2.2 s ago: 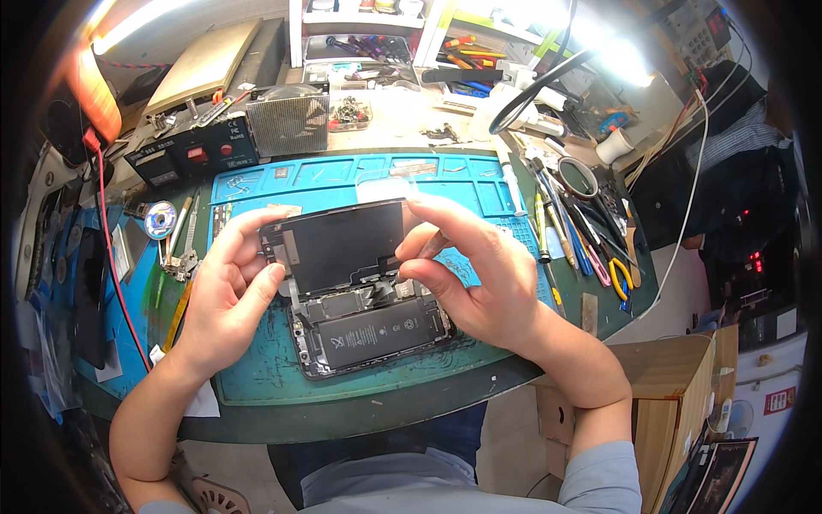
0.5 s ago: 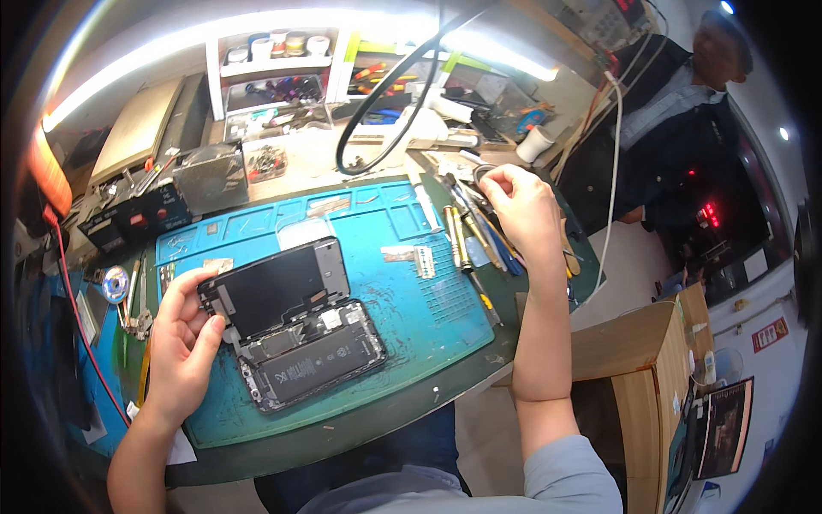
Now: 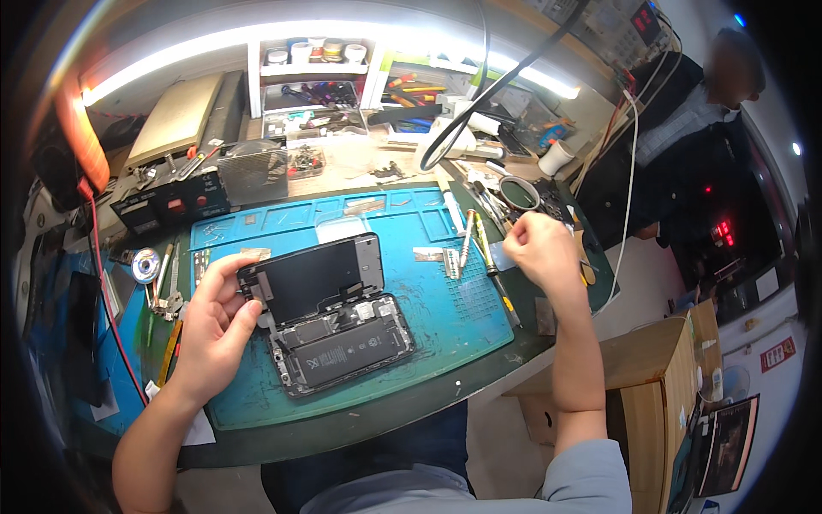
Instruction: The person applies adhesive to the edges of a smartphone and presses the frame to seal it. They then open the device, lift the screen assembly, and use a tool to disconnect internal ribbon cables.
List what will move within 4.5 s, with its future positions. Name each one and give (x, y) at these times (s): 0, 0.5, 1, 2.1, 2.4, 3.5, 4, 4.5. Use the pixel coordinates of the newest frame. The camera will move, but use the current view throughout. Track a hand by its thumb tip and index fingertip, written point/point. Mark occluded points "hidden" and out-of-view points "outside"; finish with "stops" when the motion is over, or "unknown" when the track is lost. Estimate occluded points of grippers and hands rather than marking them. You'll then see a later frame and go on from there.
tan-handled screwdriver: (518, 239) (419, 263) (387, 276) (364, 278) (363, 279) (378, 275) (348, 290) (388, 284)
left hand: (258, 307)/(257, 258) (257, 310)/(254, 261) (255, 313)/(251, 261) (252, 309)/(247, 259) (251, 307)/(245, 259) (252, 304)/(270, 295) (284, 330)/(282, 304) (276, 323)/(274, 316)
right hand: (511, 237)/(519, 237) (412, 272)/(398, 208) (379, 280)/(377, 220) (360, 290)/(331, 243) (363, 294)/(335, 233) (367, 290)/(354, 220) (339, 307)/(346, 267) (382, 284)/(373, 229)

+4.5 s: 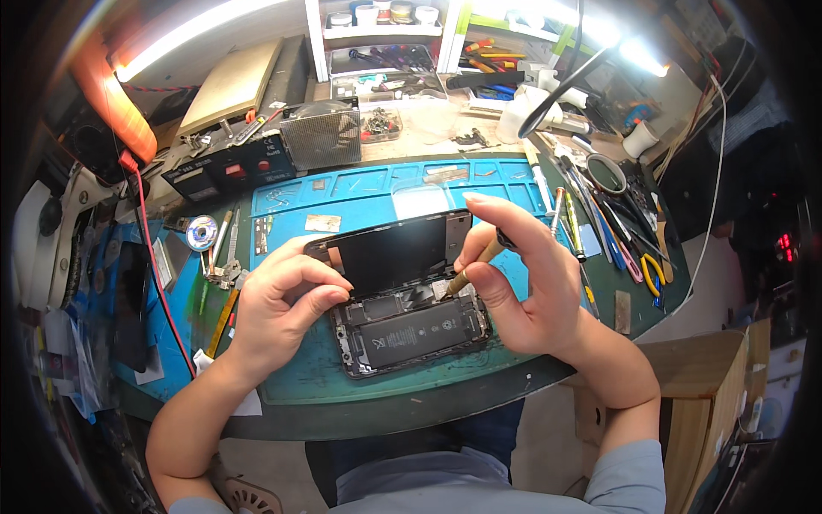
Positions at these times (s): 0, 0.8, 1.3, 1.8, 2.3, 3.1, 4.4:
tan-handled screwdriver: (475, 266) (460, 278) (457, 270) (451, 277) (443, 287) (441, 283) hidden
left hand: (344, 297)/(341, 289) (343, 294)/(340, 289) (343, 295)/(340, 289) (347, 302)/(344, 291) (357, 311)/(358, 293) (350, 299)/(348, 291) (347, 298)/(346, 291)
right hand: (467, 264)/(464, 203) (449, 293)/(424, 242) (449, 293)/(425, 222) (453, 285)/(421, 219) (436, 301)/(437, 241) (437, 284)/(415, 227) (428, 313)/(400, 293)

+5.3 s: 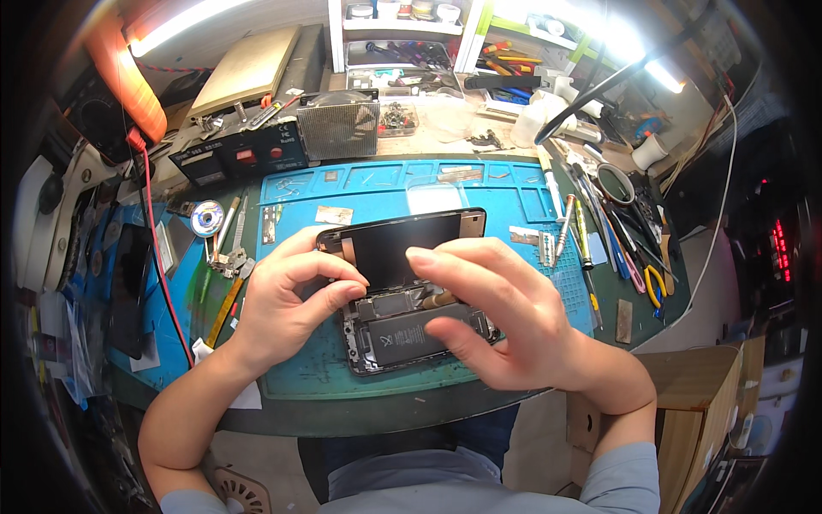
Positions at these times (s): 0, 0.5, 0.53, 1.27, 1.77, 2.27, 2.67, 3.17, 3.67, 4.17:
tan-handled screwdriver: (446, 298) (466, 285) (461, 283) (454, 263) (447, 264) (428, 269) (435, 265) (432, 266) (440, 276) (449, 272)
right hand: (438, 311)/(416, 259) (454, 299)/(469, 240) (452, 297)/(469, 239) (450, 261)/(453, 196) (440, 267)/(430, 204) (423, 280)/(394, 224) (428, 278)/(405, 209) (428, 279)/(398, 210) (431, 291)/(439, 220) (442, 272)/(431, 205)

